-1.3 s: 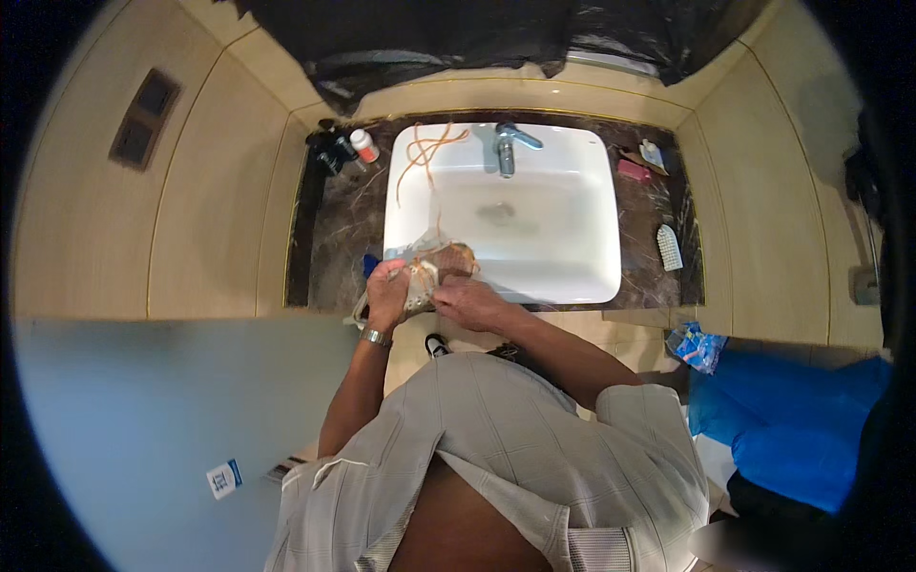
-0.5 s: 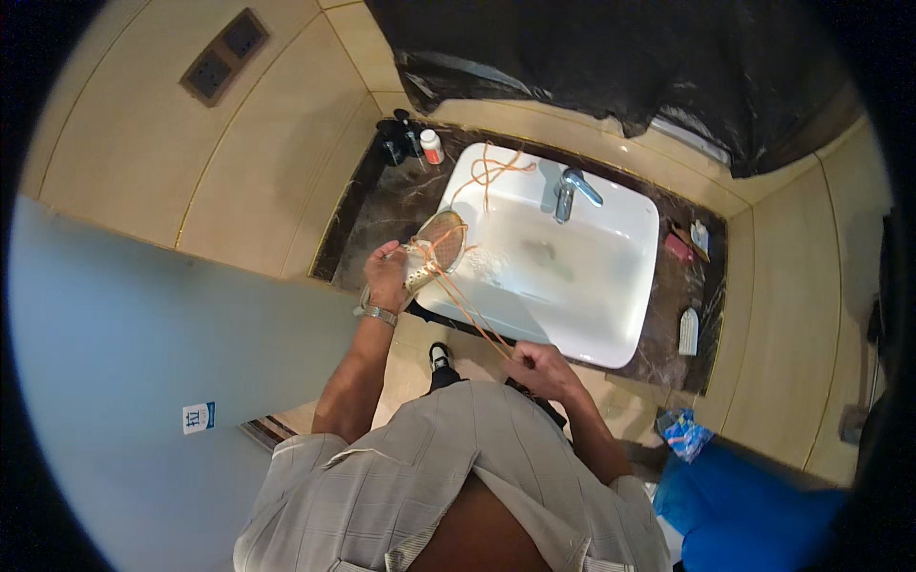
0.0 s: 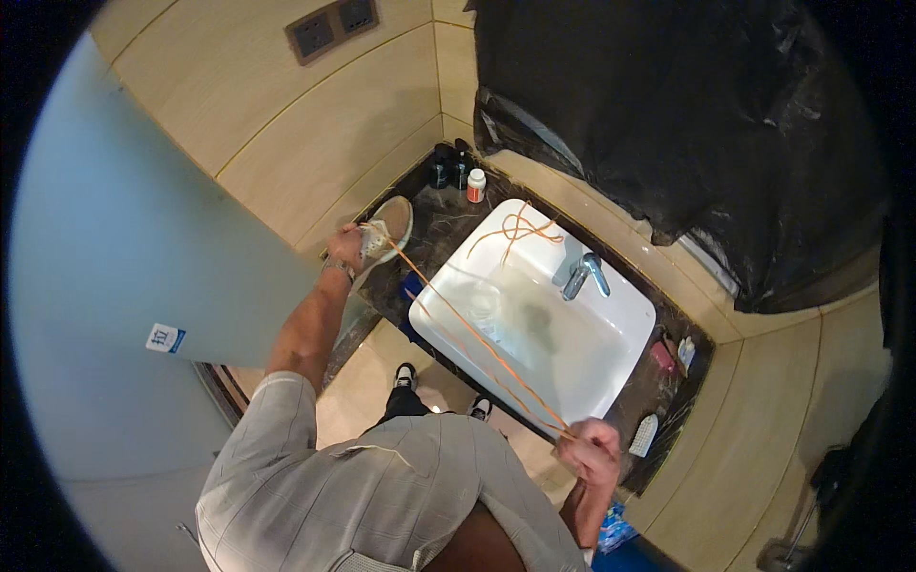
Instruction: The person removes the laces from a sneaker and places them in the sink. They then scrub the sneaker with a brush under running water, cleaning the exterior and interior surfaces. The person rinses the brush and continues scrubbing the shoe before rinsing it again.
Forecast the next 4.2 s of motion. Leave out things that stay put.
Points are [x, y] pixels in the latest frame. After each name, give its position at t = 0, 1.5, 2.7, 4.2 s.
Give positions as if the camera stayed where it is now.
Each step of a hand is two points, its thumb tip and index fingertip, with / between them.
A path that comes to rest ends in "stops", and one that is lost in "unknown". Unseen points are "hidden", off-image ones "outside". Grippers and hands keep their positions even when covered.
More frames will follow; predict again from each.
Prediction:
beige and brown sneaker: [379, 235] [401, 228] [367, 273] [456, 274]
orange shoelace: [484, 343] [563, 312] [512, 259] hidden
left hand: [359, 230]/[360, 226] [383, 228]/[386, 224] [346, 276]/[350, 274] [428, 267]/[436, 261]
right hand: [571, 444]/[579, 452] [621, 338]/[629, 347] [514, 236]/[533, 229] [518, 346]/[522, 337]

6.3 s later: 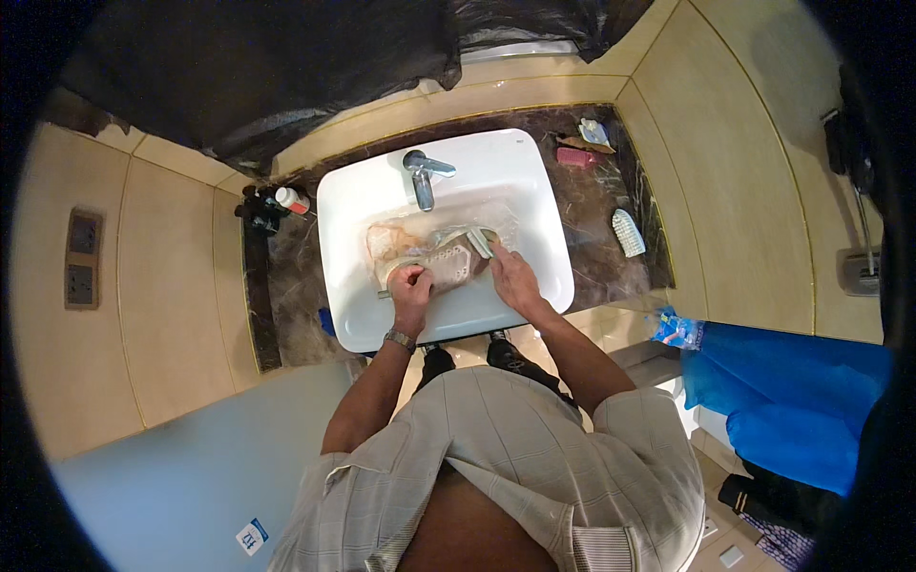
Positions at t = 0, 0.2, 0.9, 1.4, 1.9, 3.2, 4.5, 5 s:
beige and brown sneaker: [441, 266] [447, 265] [459, 269] [466, 269] [469, 268] [462, 269] [455, 267] [456, 263]
pale green scrub brush: [481, 243] [486, 243] [489, 245] [489, 259] [489, 261] [484, 273] [465, 237] [484, 235]
left hand: [431, 272]/[430, 273] [443, 266]/[444, 268] [454, 257]/[464, 254] [466, 270]/[468, 263] [466, 273]/[467, 264] [458, 258]/[468, 265] [454, 269]/[453, 251] [459, 269]/[457, 252]
right hand: [496, 262]/[495, 245] [497, 264]/[497, 244] [496, 267]/[497, 244] [502, 280]/[502, 263] [500, 279]/[500, 262] [496, 294]/[496, 276] [478, 254]/[475, 239] [496, 253]/[495, 233]

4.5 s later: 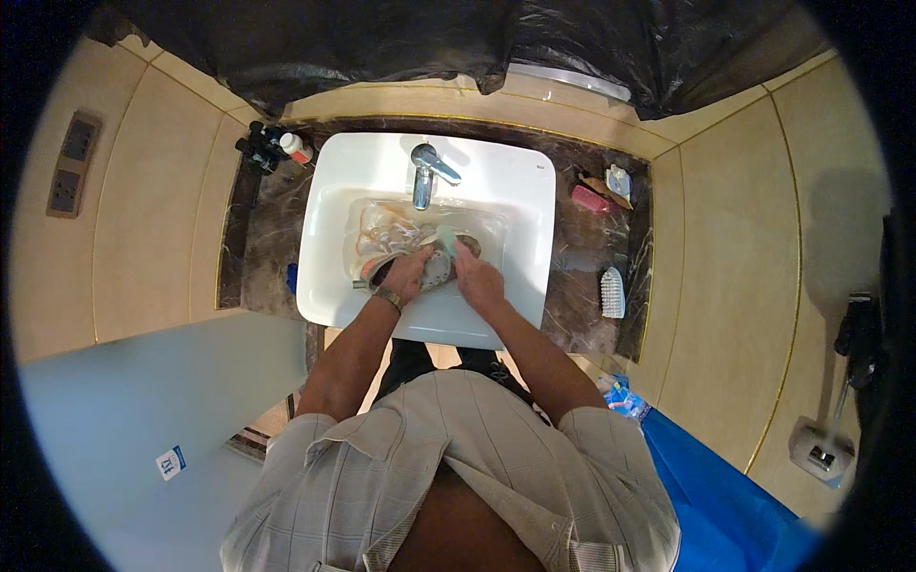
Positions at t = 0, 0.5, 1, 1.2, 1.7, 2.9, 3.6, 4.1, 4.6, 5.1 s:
beige and brown sneaker: [431, 266] [433, 262] [428, 258] [426, 253] [418, 247] [422, 257] [412, 257] [419, 250] [425, 238] [424, 243]
pale green scrub brush: [449, 240] [470, 244] [462, 229] [449, 250] [442, 259] [452, 239] [442, 234] [427, 238] stops
left hand: [429, 268]/[434, 249] [433, 269]/[438, 251] [428, 259]/[430, 243] [416, 258]/[423, 240] [415, 254]/[417, 240] [421, 249]/[429, 244] [404, 253]/[401, 248] [411, 240]/[414, 245] [403, 226]/[418, 226] [406, 232]/[419, 228]
right hand: [457, 262]/[460, 245] [475, 266]/[481, 246] [460, 254]/[470, 236] [448, 271]/[459, 251] [441, 279]/[452, 262] [450, 251]/[455, 241] [444, 248]/[452, 233] [429, 263]/[436, 250] [416, 258]/[426, 237] [427, 257]/[437, 238]

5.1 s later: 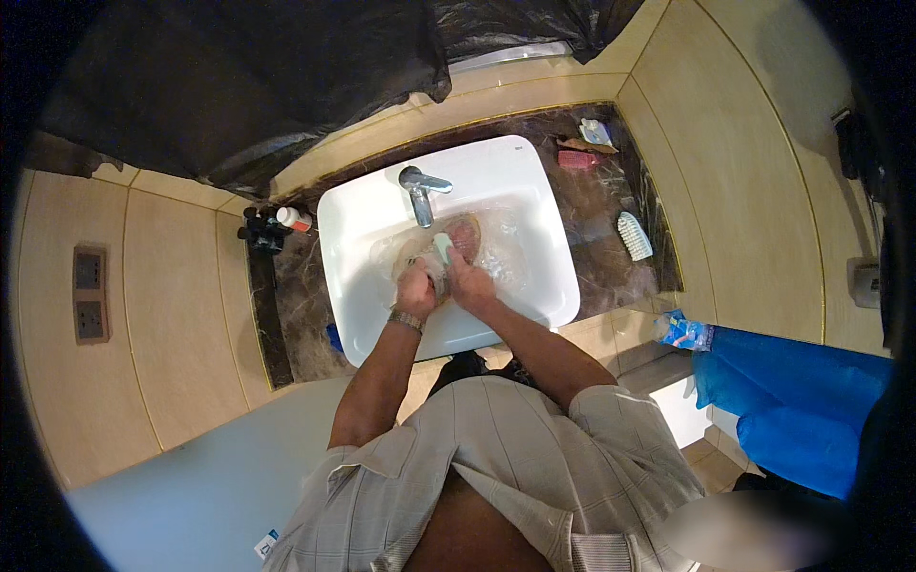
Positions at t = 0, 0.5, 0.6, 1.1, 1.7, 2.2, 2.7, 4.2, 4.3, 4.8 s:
beige and brown sneaker: [442, 260] [442, 261] [439, 260] [437, 279] [437, 281] [435, 279] [443, 281] stops
pale green scrub brush: [444, 249] [455, 247] [438, 276] [460, 240] [447, 254] [450, 249] [469, 242] [460, 245] [457, 267] [464, 271]
left hand: [422, 256]/[433, 248] [421, 258]/[430, 249] [412, 255]/[423, 245] [437, 262]/[444, 271] [429, 264]/[430, 279] [427, 257]/[430, 272] [440, 261]/[434, 270] [431, 271]/[429, 269] [434, 270]/[432, 270] [440, 273]/[439, 269]
right hand: [450, 271]/[452, 251] [460, 268]/[461, 248] [449, 297]/[447, 274] [468, 262]/[468, 242] [455, 278]/[455, 256] [455, 273]/[456, 254] [477, 266]/[481, 242] [464, 267]/[464, 248] [464, 285]/[464, 266] [474, 288]/[471, 270]

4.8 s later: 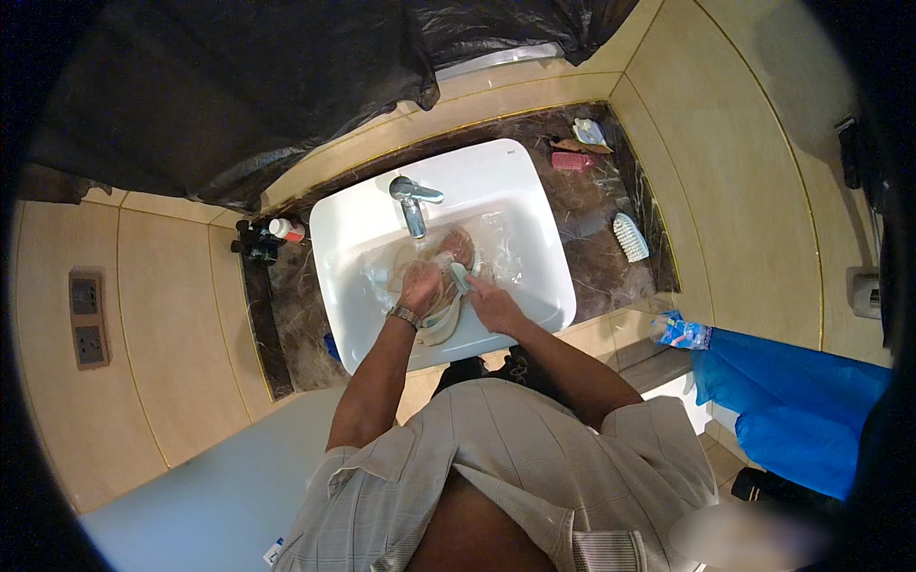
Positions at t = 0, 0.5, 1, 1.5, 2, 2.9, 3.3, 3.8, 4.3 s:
pale green scrub brush: [461, 277] [464, 255] [440, 289] [439, 287] [447, 280] [438, 307] [440, 296] [451, 280] [448, 281]
left hand: [437, 280]/[435, 275] [438, 291]/[422, 296] [425, 269]/[429, 279] [419, 272]/[425, 284] [421, 272]/[429, 282] [424, 271]/[428, 285] stops
right hand: [471, 294]/[468, 276] [472, 270]/[473, 254] [453, 310]/[452, 292] [457, 306]/[456, 288] [462, 299]/[461, 281] [462, 333]/[457, 311] [458, 320]/[453, 299] [464, 297]/[461, 274] [463, 301]/[463, 278]

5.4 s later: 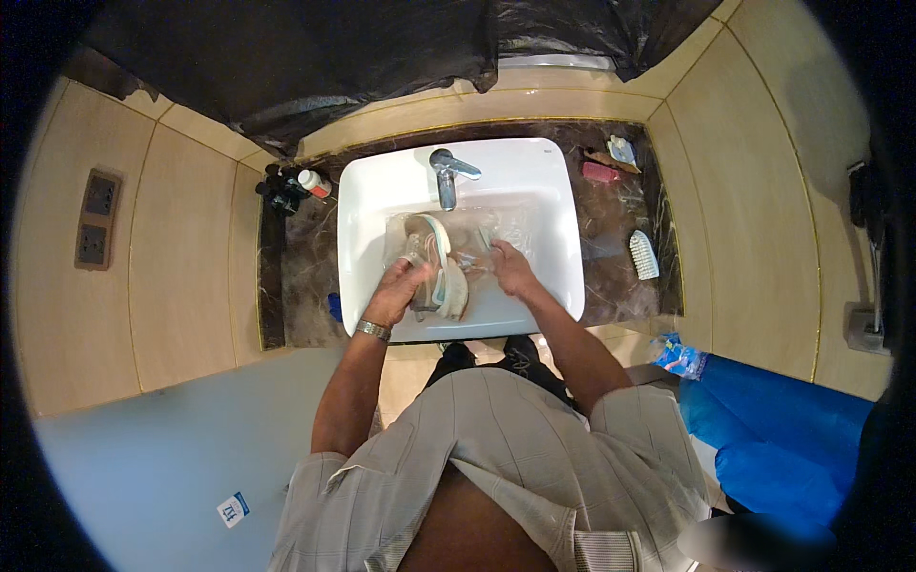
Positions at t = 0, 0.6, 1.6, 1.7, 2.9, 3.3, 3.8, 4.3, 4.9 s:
beige and brown sneaker: [431, 266] [432, 257] [438, 263] [435, 262] [420, 274] [420, 271] [416, 275] [419, 291] [434, 298]
pale green scrub brush: [485, 242] [480, 273] [478, 263] [475, 259] [485, 259] [484, 250] [484, 261] [484, 276] [482, 270]
left hand: [431, 265]/[427, 271] [443, 263]/[448, 269] [450, 261]/[457, 268] [450, 261]/[457, 268] [473, 263]/[460, 269] [470, 257]/[466, 267] [477, 266]/[463, 272] [468, 254]/[458, 262] [464, 252]/[458, 260]
right hand: [491, 255]/[491, 250] [492, 293]/[492, 278] [491, 280]/[489, 262] [486, 273]/[483, 256] [492, 276]/[493, 263] [490, 266]/[490, 255] [489, 268]/[493, 260] [484, 301]/[492, 281] [484, 289]/[489, 275]

